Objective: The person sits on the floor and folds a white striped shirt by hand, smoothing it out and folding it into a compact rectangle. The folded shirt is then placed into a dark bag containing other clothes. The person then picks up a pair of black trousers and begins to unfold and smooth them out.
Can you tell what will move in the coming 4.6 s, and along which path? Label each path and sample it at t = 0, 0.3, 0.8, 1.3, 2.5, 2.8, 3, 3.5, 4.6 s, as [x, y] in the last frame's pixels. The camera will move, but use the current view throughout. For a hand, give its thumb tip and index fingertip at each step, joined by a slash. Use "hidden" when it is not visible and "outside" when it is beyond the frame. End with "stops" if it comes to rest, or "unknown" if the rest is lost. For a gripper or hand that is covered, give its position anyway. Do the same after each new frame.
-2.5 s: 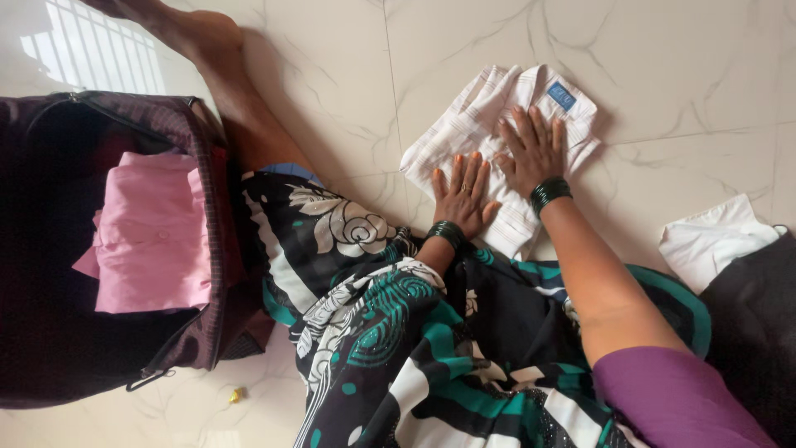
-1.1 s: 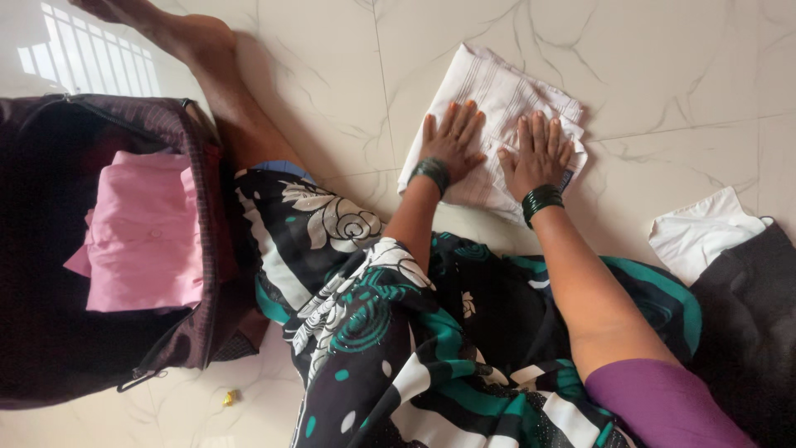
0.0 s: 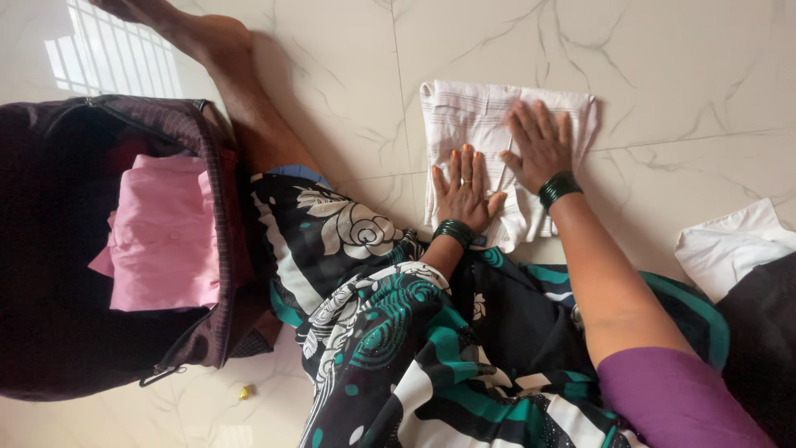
white striped shirt: [504, 156] [504, 156] [505, 148] [507, 154] [522, 160] [512, 163] [511, 162] [512, 148] [504, 147]
left hand: [502, 193]/[475, 152] [503, 192]/[477, 151] [500, 187]/[477, 145] [496, 174]/[489, 118] [482, 138]/[457, 97] [486, 167]/[466, 126] [487, 163]/[469, 121] [463, 189]/[428, 167] [488, 203]/[487, 203]
right hand: [503, 153]/[513, 115] [562, 105]/[593, 68] [506, 148]/[513, 111] [571, 153]/[592, 160] [578, 125]/[594, 103] [517, 155]/[546, 116] [516, 151]/[546, 113] [643, 135]/[631, 139] [550, 174]/[560, 154]

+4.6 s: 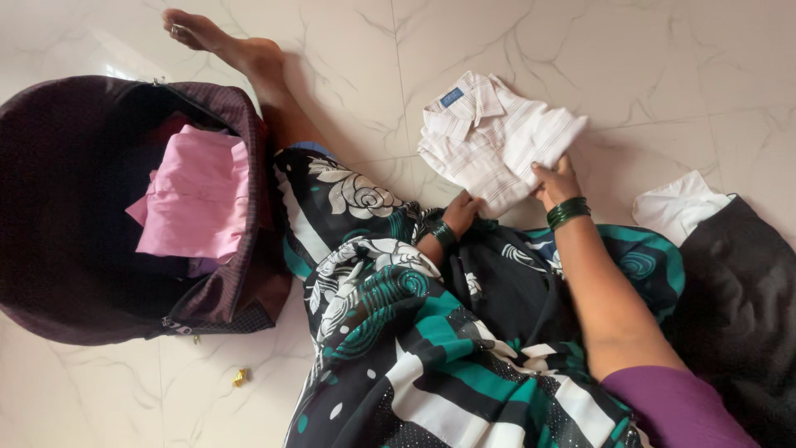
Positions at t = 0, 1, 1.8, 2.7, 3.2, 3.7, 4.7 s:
white striped shirt: [498, 143] [491, 131] [499, 130] [503, 123] [500, 121] [513, 137] [512, 132]
left hand: [483, 195]/[481, 197] [451, 180]/[436, 152] [491, 210]/[490, 180] [498, 207]/[493, 180] [500, 202]/[497, 162] [461, 157]/[476, 124] [467, 141]/[446, 116]
right hand: [538, 165]/[547, 148] [515, 178]/[517, 161] [479, 155]/[478, 141] [480, 132]/[485, 103] [461, 110]/[462, 79] [549, 118]/[572, 97] [620, 105]/[613, 99]

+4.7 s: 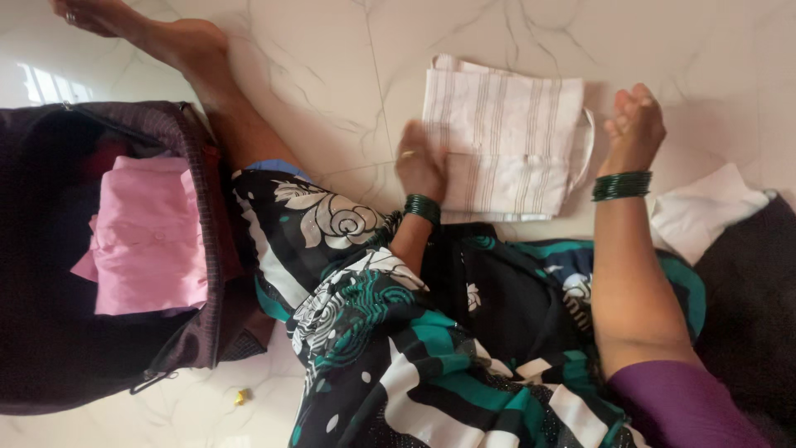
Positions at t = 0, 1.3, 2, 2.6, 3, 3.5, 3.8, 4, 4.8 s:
white striped shirt: [502, 142] [515, 157] [518, 150] [518, 165] [516, 170] [515, 162] [513, 163] [509, 164] [508, 170]
left hand: [453, 155]/[427, 128] [528, 210]/[530, 173] [518, 233]/[526, 196] [489, 160]/[490, 122] [508, 193]/[501, 153] [508, 182]/[499, 141] [505, 189]/[501, 150] [502, 188]/[500, 146] [490, 160]/[474, 176]
right hand: [627, 106]/[618, 95] [538, 145]/[556, 114] [505, 155]/[510, 117] [570, 126]/[583, 106] [509, 163]/[526, 127] [552, 143]/[588, 110] [525, 156]/[548, 123] [543, 150]/[565, 129] [540, 141]/[529, 141]

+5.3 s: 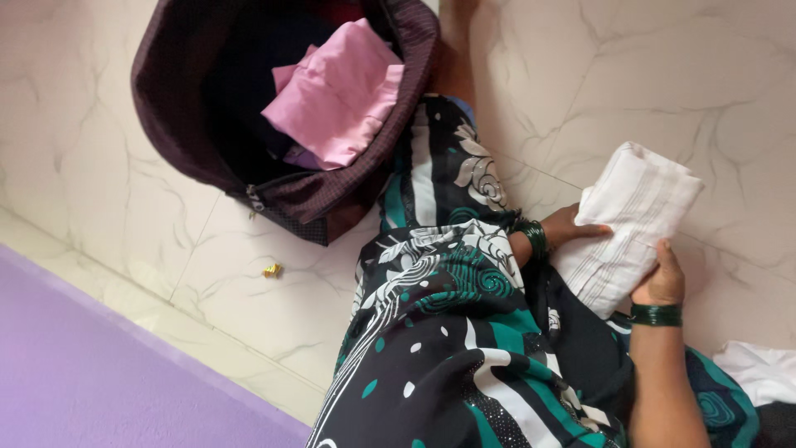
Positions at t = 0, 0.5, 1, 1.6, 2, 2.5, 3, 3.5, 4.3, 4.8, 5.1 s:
white striped shirt: [626, 228] [612, 222] [591, 185] [267, 70] [292, 73] [315, 72] stops
black trousers: [769, 401] [769, 401] [769, 401] [769, 401] [769, 401] [769, 401] outside outside [754, 330] [704, 286] [626, 254]
left hand: [606, 232]/[606, 207] [600, 222]/[602, 197] [578, 195]/[576, 170] [317, 66]/[301, 20] [367, 69]/[339, 52] [556, 212]/[556, 196] [542, 212]/[542, 196] [551, 221]/[550, 200] [565, 242]/[545, 225] [511, 157]/[515, 158] [452, 121]/[456, 105]
right hand: [662, 240]/[645, 219] [639, 236]/[632, 212] [644, 219]/[633, 194] [644, 225]/[625, 212] [694, 256]/[678, 247] [757, 403]/outside [782, 400]/outside outside [717, 304]/outside [610, 287]/[625, 272] [686, 302]/[732, 281]

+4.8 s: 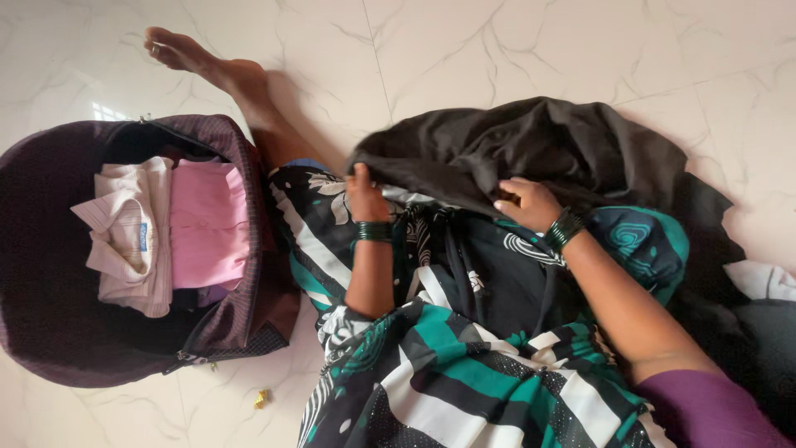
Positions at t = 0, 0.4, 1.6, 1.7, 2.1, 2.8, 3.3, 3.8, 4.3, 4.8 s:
black trousers: [547, 156] [474, 177] [553, 118] [553, 118] [557, 111] [550, 111] [551, 118] [554, 114] stops
left hand: [357, 165]/[364, 163] [259, 187]/[254, 173] [378, 171]/[369, 155] [397, 172]/[380, 155] [413, 186]/[388, 163] [441, 198]/[434, 183] [417, 191]/[409, 187] [429, 186]/[424, 182] [442, 177]/[440, 160] [453, 175]/[454, 174]
right hand: [497, 205]/[501, 185] [568, 169]/[584, 129] [612, 133]/[607, 136] [553, 148]/[552, 143] [489, 208]/[493, 161] [497, 183]/[502, 152] [511, 179]/[508, 176] [533, 159]/[531, 148] [546, 146]/[542, 136] [549, 152]/[548, 140]

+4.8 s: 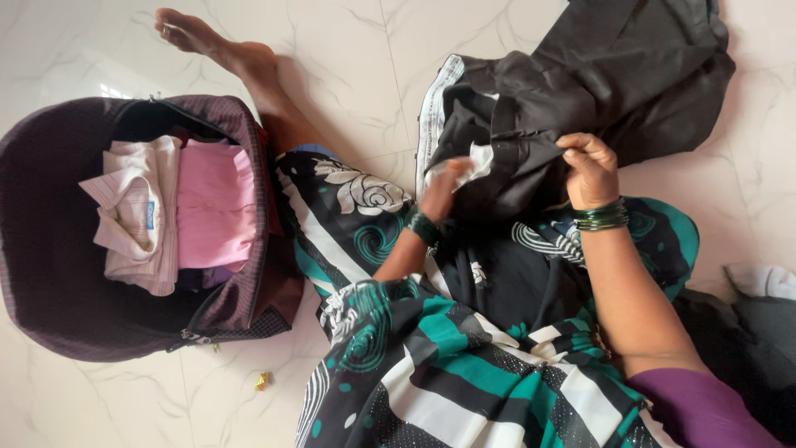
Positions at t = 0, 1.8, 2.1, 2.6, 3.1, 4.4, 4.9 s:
black trousers: [572, 109] [503, 177] [430, 203] [476, 190] outside [482, 78] [483, 82]
left hand: [467, 177]/[468, 176] [262, 202]/[254, 181] [194, 285]/[196, 246] [332, 80]/[339, 65] outside [392, 194]/[377, 164] [426, 199]/[402, 168]
right hand: [567, 155]/[566, 143] [590, 321]/[574, 289] [517, 324]/[498, 295] [583, 154]/[591, 129] [762, 65]/[772, 61] [523, 187]/[522, 179] [536, 176]/[548, 145]

